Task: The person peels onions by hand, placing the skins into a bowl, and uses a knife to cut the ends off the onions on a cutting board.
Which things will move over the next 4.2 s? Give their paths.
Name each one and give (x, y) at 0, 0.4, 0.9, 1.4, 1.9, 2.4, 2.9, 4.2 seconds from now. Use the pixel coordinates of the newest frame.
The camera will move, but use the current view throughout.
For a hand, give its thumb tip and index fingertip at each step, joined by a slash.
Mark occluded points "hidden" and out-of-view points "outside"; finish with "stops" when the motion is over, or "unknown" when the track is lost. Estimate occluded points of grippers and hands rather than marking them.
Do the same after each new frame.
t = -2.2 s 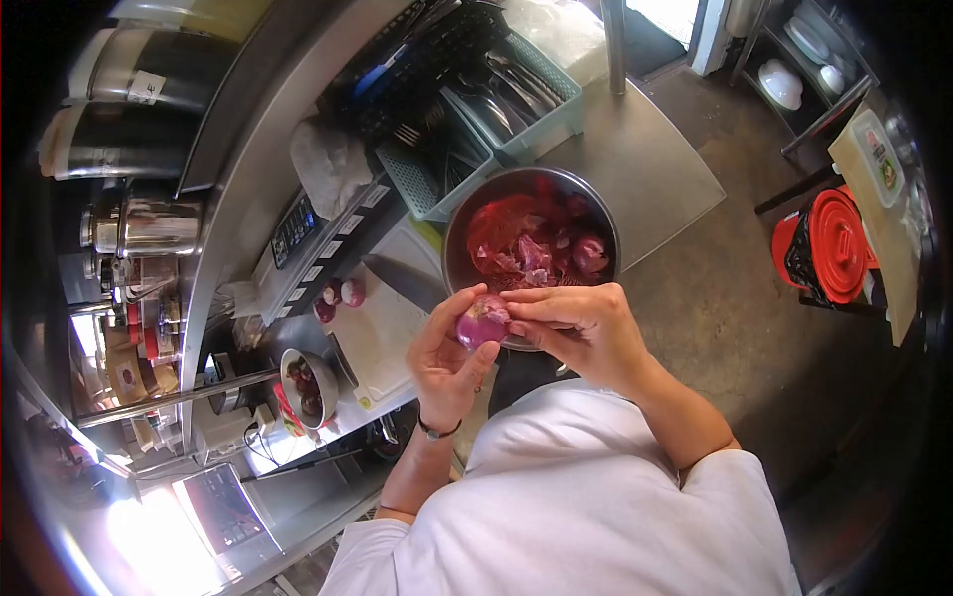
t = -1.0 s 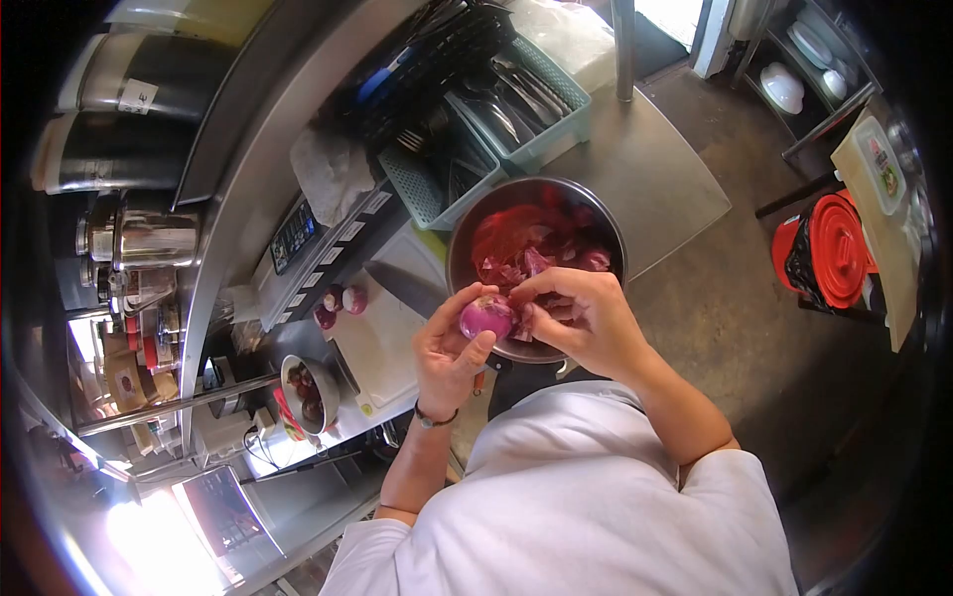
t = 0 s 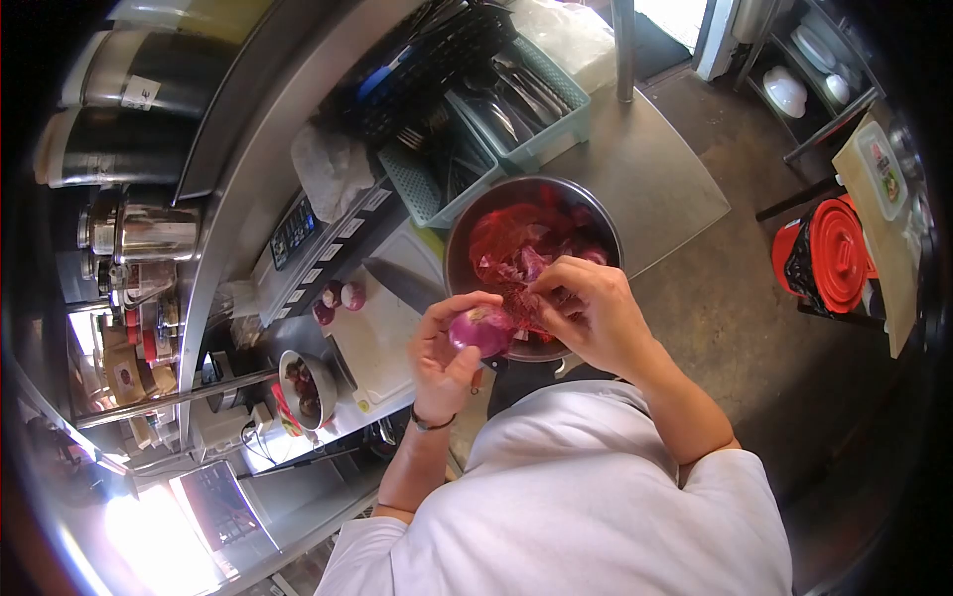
left hand: (487, 347)/(475, 291) (494, 357)/(476, 300) (472, 345)/(467, 292) (483, 347)/(469, 292) (489, 350)/(458, 286) (436, 328)/(469, 292) (487, 339)/(471, 290) (523, 356)/(482, 286)
right hand: (535, 304)/(539, 292) (520, 331)/(519, 305) (547, 314)/(538, 295) (525, 343)/(512, 295) (535, 323)/(527, 299) (552, 302)/(542, 275) (519, 348)/(513, 323) (531, 327)/(536, 311)

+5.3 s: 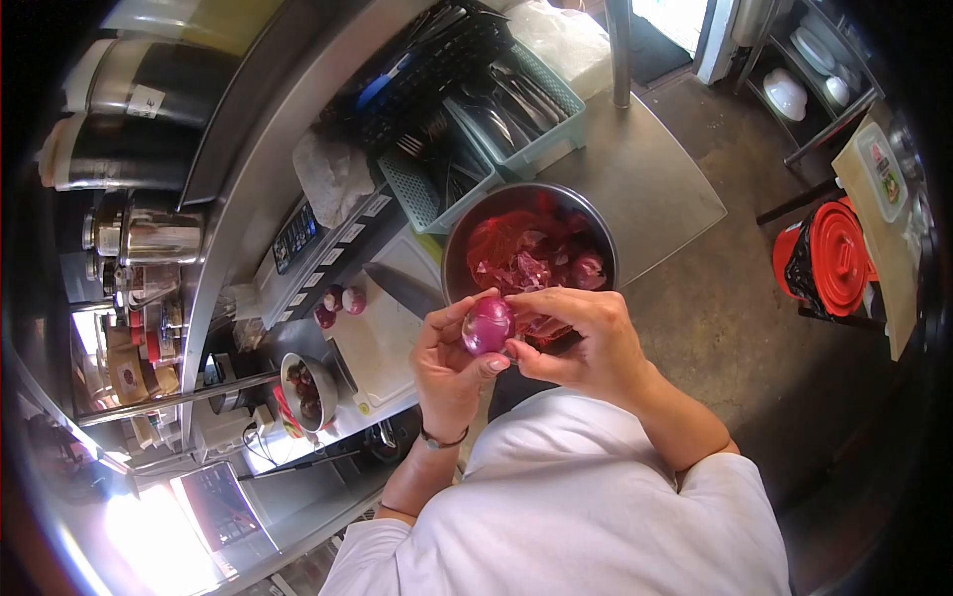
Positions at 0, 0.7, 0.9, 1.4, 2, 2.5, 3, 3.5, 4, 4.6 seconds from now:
red onion: (487, 325) (479, 318) (489, 325) (478, 318) (486, 321) (469, 318) (482, 312) (489, 313) (492, 321) (482, 315)
left hand: (506, 364)/(466, 297) (496, 358)/(457, 292) (514, 368)/(463, 299) (507, 361)/(446, 296) (472, 326)/(473, 292) (449, 310)/(461, 289) (474, 310)/(480, 280) (513, 308)/(490, 272) (514, 322)/(500, 294) (481, 311)/(492, 288)
right hand: (514, 348)/(513, 303) (507, 328)/(505, 295) (517, 326)/(509, 292) (515, 326)/(513, 313) (518, 322)/(531, 303) (526, 324)/(524, 304) (502, 336)/(505, 289) (520, 317)/(524, 304) (516, 315)/(536, 310) (513, 330)/(523, 320)

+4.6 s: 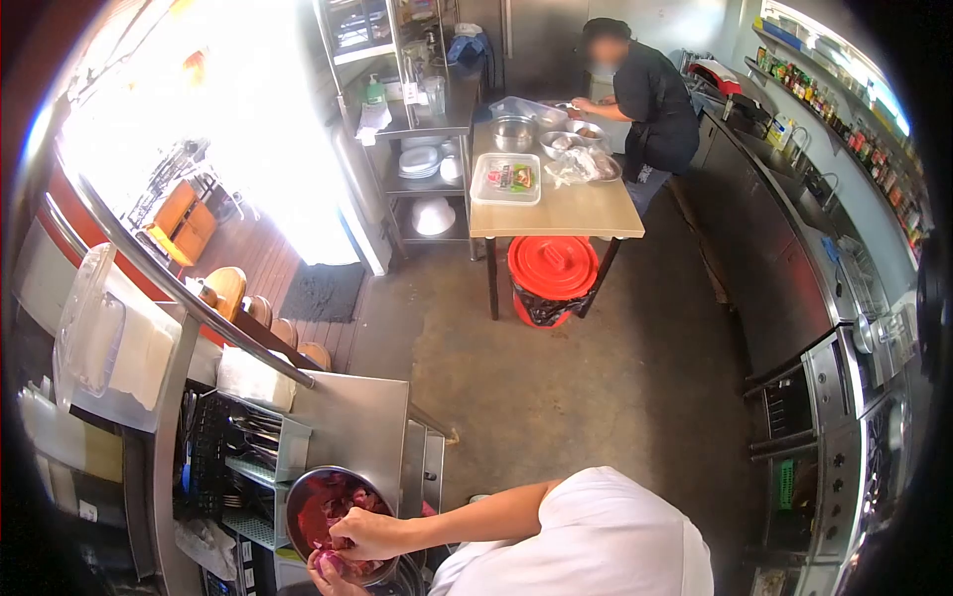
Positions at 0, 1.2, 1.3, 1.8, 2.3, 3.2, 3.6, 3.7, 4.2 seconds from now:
red onion: (325, 562) (316, 577) (314, 576) (316, 566) (319, 559) (323, 566) (303, 562) (302, 559) (314, 563)
left hand: (321, 560)/(323, 547) (285, 579)/(307, 562) (284, 578)/(300, 562) (304, 568)/(306, 551) (309, 559)/(312, 548) (312, 561)/(311, 545) (278, 568)/(288, 549) (295, 562)/(289, 545) (292, 568)/(301, 546)
right hand: (342, 557)/(342, 548) (344, 532)/(340, 523) (338, 541)/(334, 534) (332, 564)/(311, 550) (333, 547)/(314, 536) (335, 536)/(321, 534) (331, 548)/(313, 536) (327, 567)/(301, 541) (329, 535)/(320, 528)

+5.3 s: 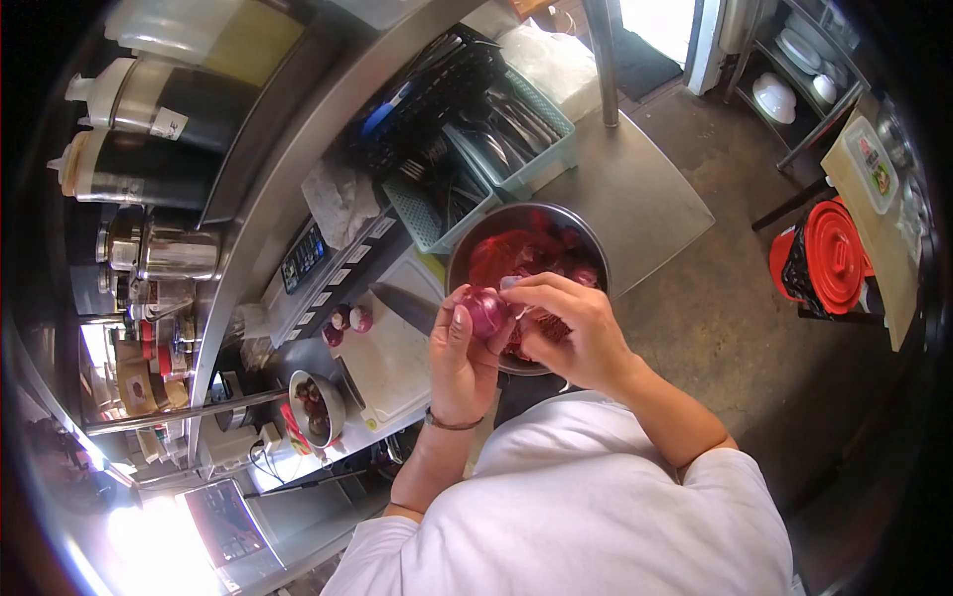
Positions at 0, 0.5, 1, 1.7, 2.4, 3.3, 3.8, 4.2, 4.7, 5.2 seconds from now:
red onion: (484, 313) (485, 319) (483, 322) (484, 323) (487, 333) (467, 338) (472, 315) (467, 307) (475, 321) (488, 328)
left hand: (460, 313)/(466, 287) (468, 328)/(464, 291) (475, 329)/(461, 296) (479, 331)/(463, 297) (488, 342)/(485, 300) (427, 328)/(467, 298) (428, 314)/(465, 287) (453, 329)/(451, 287) (464, 337)/(454, 297) (502, 352)/(472, 299)
right hand: (519, 338)/(510, 301) (513, 337)/(506, 296) (510, 332)/(500, 293) (511, 333)/(513, 311) (524, 317)/(536, 301) (534, 306)/(524, 292) (524, 315)/(516, 291) (498, 328)/(500, 302) (513, 303)/(523, 287) (532, 306)/(552, 295)

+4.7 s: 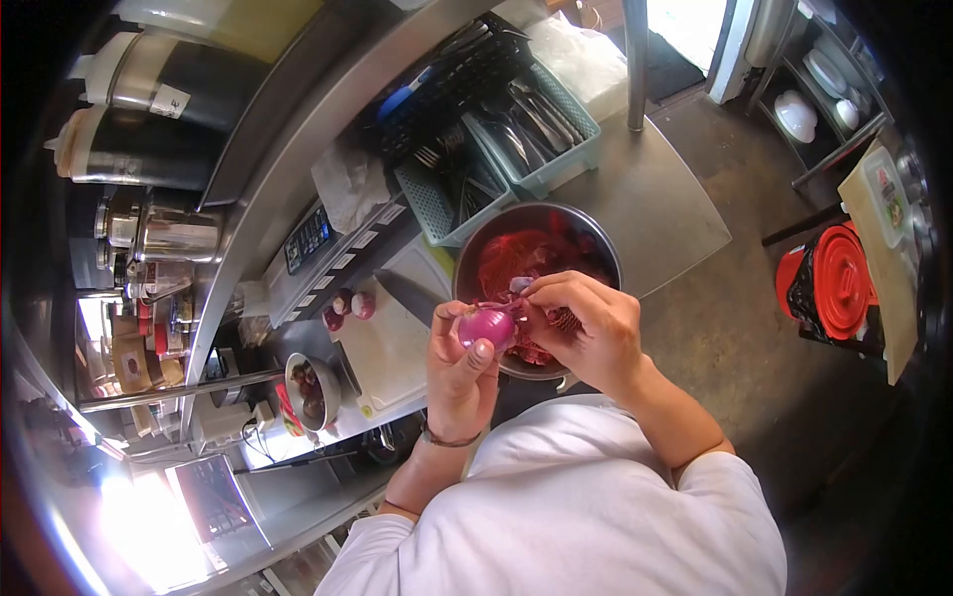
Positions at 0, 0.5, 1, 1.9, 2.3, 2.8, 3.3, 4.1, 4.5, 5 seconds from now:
red onion: (485, 328) (498, 335) (477, 340) (481, 337) (492, 343) (484, 331) (483, 345) (479, 341) (490, 352) (474, 355)
left hand: (474, 344)/(465, 300) (511, 360)/(484, 303) (447, 358)/(468, 295) (468, 350)/(471, 304) (476, 353)/(478, 312) (474, 357)/(465, 294) (469, 377)/(458, 306) (471, 365)/(460, 304) (478, 379)/(469, 316) (452, 382)/(470, 306)
right hand: (526, 311)/(539, 298) (546, 317)/(569, 309) (539, 318)/(529, 303) (503, 358)/(501, 310) (519, 337)/(511, 306) (513, 356)/(516, 336) (519, 364)/(511, 329) (515, 362)/(514, 339) (524, 349)/(541, 333) (554, 311)/(548, 296)

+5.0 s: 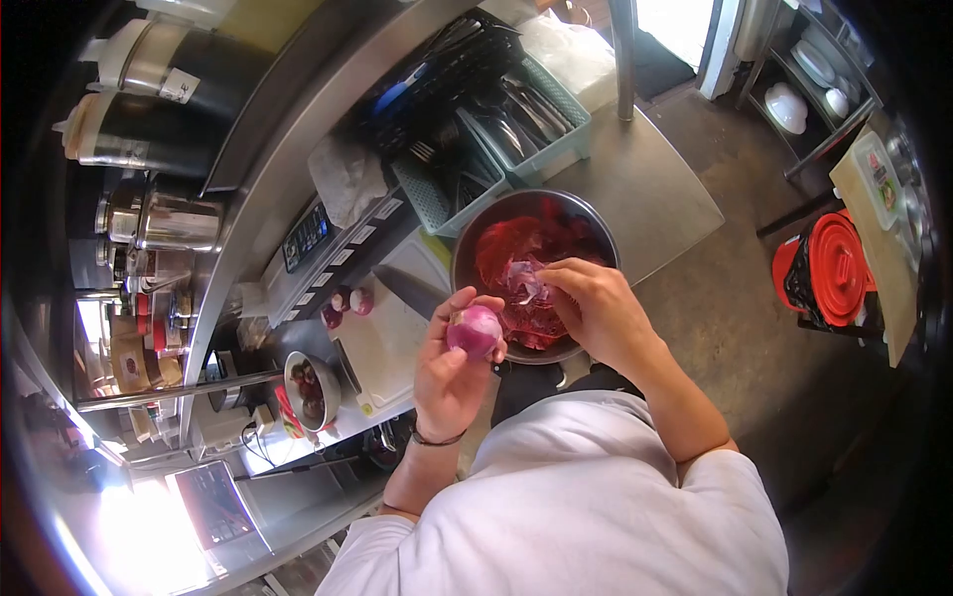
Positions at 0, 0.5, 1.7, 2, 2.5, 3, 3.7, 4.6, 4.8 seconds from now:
red onion: (474, 331) (483, 319) (374, 372) (368, 369) (375, 369) (380, 370) (381, 370) (377, 377) (353, 364)
chef's knife with black handle: (415, 297) (415, 297) (415, 297) (415, 297) (414, 309) (398, 379) (376, 368) (424, 312) (429, 301)
left hand: (452, 356)/(468, 284) (516, 345)/(475, 286) (391, 377)/(365, 360) (383, 368)/(359, 361) (389, 374)/(368, 365) (393, 375)/(371, 369) (391, 375)/(372, 367) (388, 382)/(370, 373) (364, 368)/(347, 362)
right hand: (552, 289)/(546, 273) (511, 331)/(502, 309) (520, 259)/(499, 245) (444, 313)/(437, 306) (451, 340)/(440, 312) (448, 410)/(447, 398) (425, 397)/(422, 388) (450, 343)/(442, 315) (454, 327)/(437, 302)

